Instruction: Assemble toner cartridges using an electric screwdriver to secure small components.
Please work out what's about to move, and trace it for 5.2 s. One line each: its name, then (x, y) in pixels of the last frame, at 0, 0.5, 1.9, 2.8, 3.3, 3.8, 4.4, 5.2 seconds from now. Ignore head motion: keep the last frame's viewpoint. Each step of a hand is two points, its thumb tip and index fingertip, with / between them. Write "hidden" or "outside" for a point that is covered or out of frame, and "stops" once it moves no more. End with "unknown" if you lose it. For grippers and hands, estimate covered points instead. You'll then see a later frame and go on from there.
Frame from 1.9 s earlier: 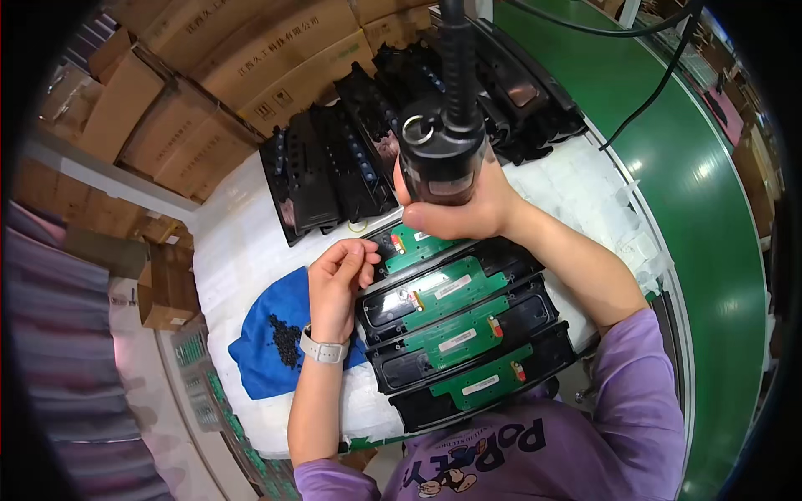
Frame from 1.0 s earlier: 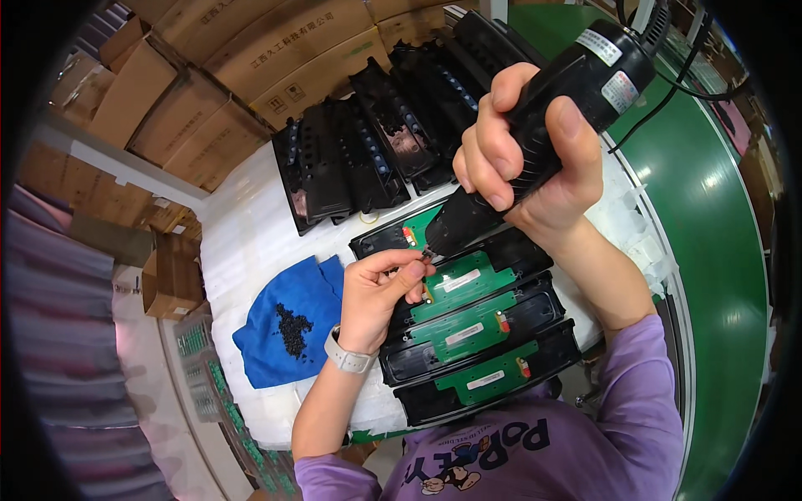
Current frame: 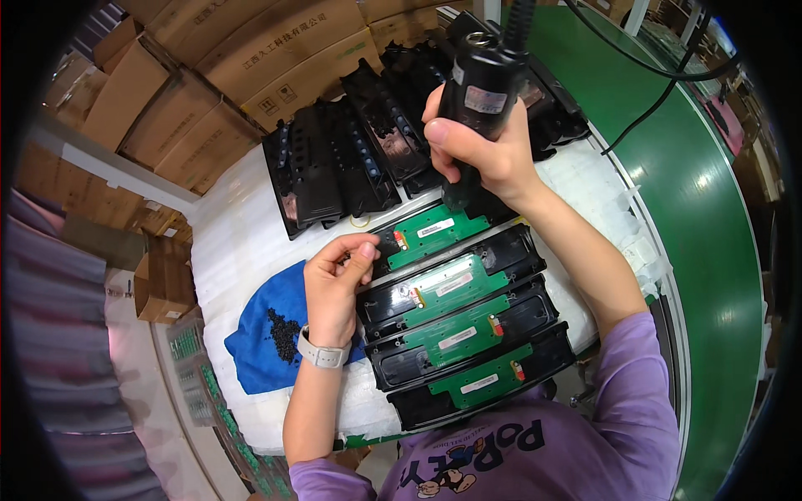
black electric screwdriver: (477, 115) (455, 115) (520, 130) (505, 208) (524, 171) (553, 164) (536, 168) (550, 144)
left hand: (375, 248)/(378, 240) (358, 235)/(365, 225) (389, 245)/(402, 239) (359, 225)/(379, 235) (377, 251)/(377, 238) (427, 274)/(431, 264) (431, 282)/(432, 274) (355, 234)/(366, 234)
right hand: (430, 122)/(438, 130) (408, 138)/(429, 148) (532, 91)/(477, 100) (448, 242)/(455, 224) (518, 188)/(482, 162) (601, 123)/(530, 111) (572, 106)/(515, 112) (524, 156)/(511, 133)

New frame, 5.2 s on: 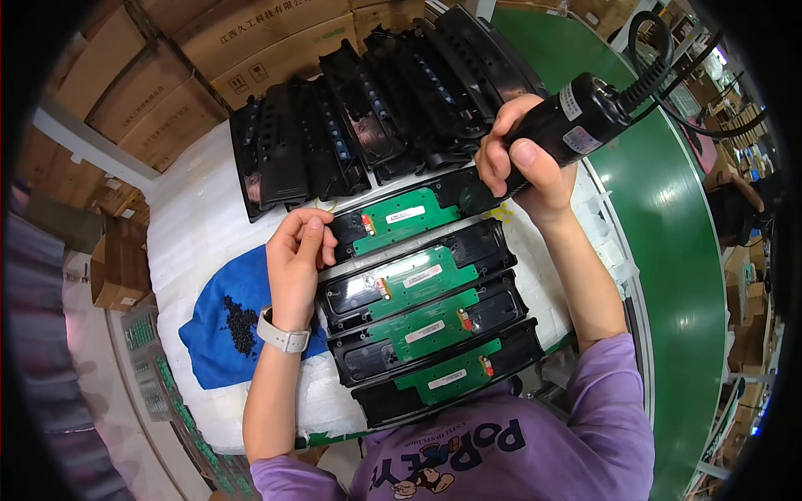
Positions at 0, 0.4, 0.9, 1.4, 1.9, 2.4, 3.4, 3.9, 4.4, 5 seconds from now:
black electric screwdriver: (541, 138) (528, 143) (577, 173) (572, 192) (551, 196) (550, 177) (543, 189) (570, 196) (571, 211) (530, 201)
left hand: (321, 218)/(333, 219) (335, 224)/(336, 216) (371, 242)/(378, 233) (419, 286)/(417, 272) (420, 290)/(419, 279) (375, 242)/(384, 224) (375, 250)/(378, 248) (407, 276)/(411, 264) (410, 282)/(408, 268) (403, 273)/(406, 267)
right hand: (516, 146)/(501, 123) (482, 165)/(488, 150) (615, 172)/(549, 137) (623, 158)/(573, 144) (573, 150)/(528, 145) (518, 181)/(497, 157) (502, 209)/(483, 175) (618, 161)/(573, 140) (632, 193)/(567, 165) (480, 237)/(469, 197)

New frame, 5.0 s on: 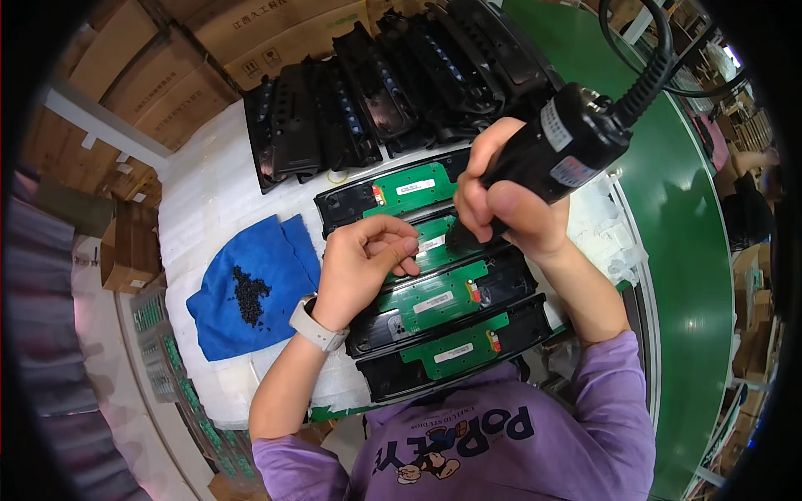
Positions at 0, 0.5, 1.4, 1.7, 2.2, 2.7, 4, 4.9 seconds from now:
black electric screwdriver: (536, 160) (516, 199) (571, 162) (571, 165) (570, 164) (571, 177) (599, 185) (578, 170)
left hand: (413, 243)/(415, 237) (404, 221)/(413, 236) (426, 252)/(425, 240) (421, 246)/(421, 236) (424, 247)/(425, 244) (389, 216)/(407, 215) (410, 232)/(410, 242) (421, 243)/(430, 254)
right hand: (487, 192)/(477, 158) (442, 242)/(455, 207) (626, 127)/(577, 107) (626, 129)/(578, 106) (620, 123)/(572, 108) (589, 204)/(528, 162) (682, 176)/(615, 132) (645, 137)/(589, 108)

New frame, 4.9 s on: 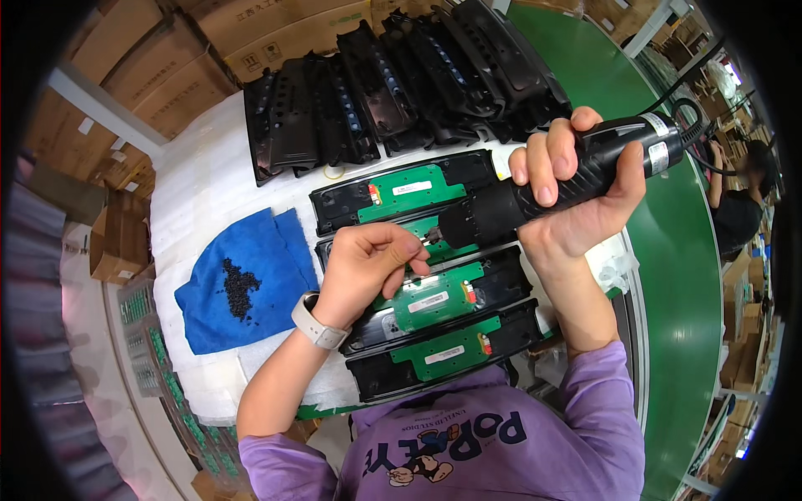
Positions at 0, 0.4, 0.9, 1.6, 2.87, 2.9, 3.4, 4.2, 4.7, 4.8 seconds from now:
black electric screwdriver: (576, 173) (565, 160) (481, 123) (452, 138) (532, 103) (538, 104) (571, 145) (537, 142) (473, 176) (469, 177)
left hand: (416, 242)/(424, 253) (390, 217)/(409, 237) (337, 191)/(353, 186) (343, 193)/(369, 191) (246, 255)/(254, 250) (254, 248)/(266, 240) (381, 237)/(399, 248) (389, 248)/(402, 256) (355, 219)/(368, 227) (362, 223)/(372, 226)
right hand: (642, 144)/(590, 114) (649, 138)/(584, 93) (440, 139)/(426, 119) (393, 175)/(401, 152) (471, 143)/(447, 109) (475, 142)/(447, 109) (659, 143)/(552, 80) (588, 108)/(505, 83) (413, 216)/(412, 175) (415, 222)/(413, 180)

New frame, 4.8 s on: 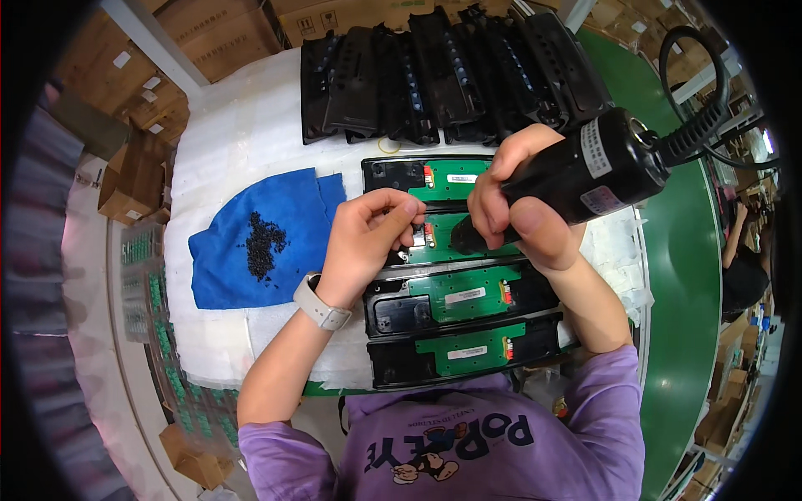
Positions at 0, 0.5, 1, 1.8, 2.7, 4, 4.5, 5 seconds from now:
black electric screwdriver: (561, 182) (540, 204) (607, 170) (573, 146) (497, 145) (627, 164) (611, 168) (526, 236)
left hand: (416, 203)/(423, 209) (421, 215)/(425, 204) (433, 234)/(441, 225) (417, 206)/(423, 189) (400, 198)/(411, 193) (427, 225)/(433, 215) (428, 234)/(434, 222) (376, 187)/(393, 180)
right hand: (503, 211)/(504, 171) (454, 243)/(471, 201) (658, 164)/(611, 115) (604, 115)/(546, 95) (424, 185)/(440, 161) (684, 160)/(624, 105) (653, 137)/(615, 97) (443, 267)/(442, 224)

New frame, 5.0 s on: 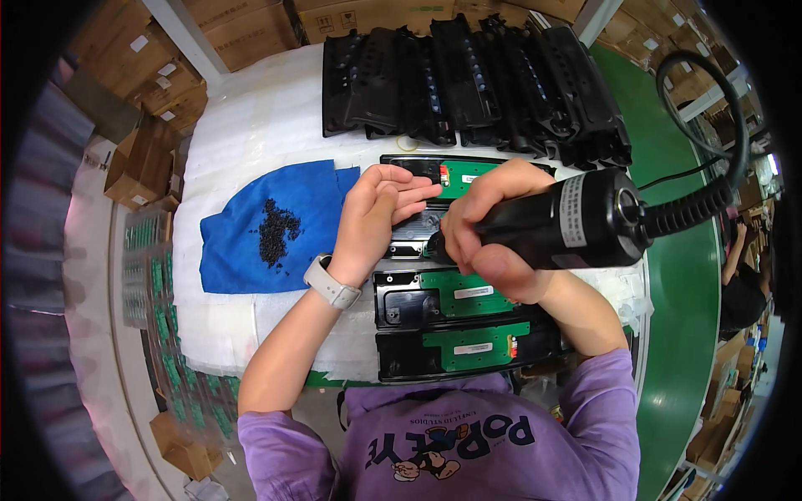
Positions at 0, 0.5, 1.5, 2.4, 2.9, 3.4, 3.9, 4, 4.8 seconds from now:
black electric screwdriver: (541, 228) (504, 248) (605, 177) (627, 169) (581, 201) (567, 251) (565, 257) (594, 252) (580, 206)
left hand: (394, 181)/(410, 176) (400, 185)/(406, 177) (432, 206)/(456, 205) (451, 239)/(455, 228) (448, 234)/(452, 213) (445, 242)/(448, 226) (445, 237)/(449, 222) (432, 223)/(435, 208) (276, 208)/(266, 210)
right hand: (463, 254)/(465, 212) (432, 276)/(438, 238) (643, 181)/(588, 132) (666, 155)/(628, 113) (548, 221)/(540, 182) (495, 288)/(512, 244) (501, 294)/(511, 251) (555, 294)/(544, 231) (532, 227)/(540, 197)

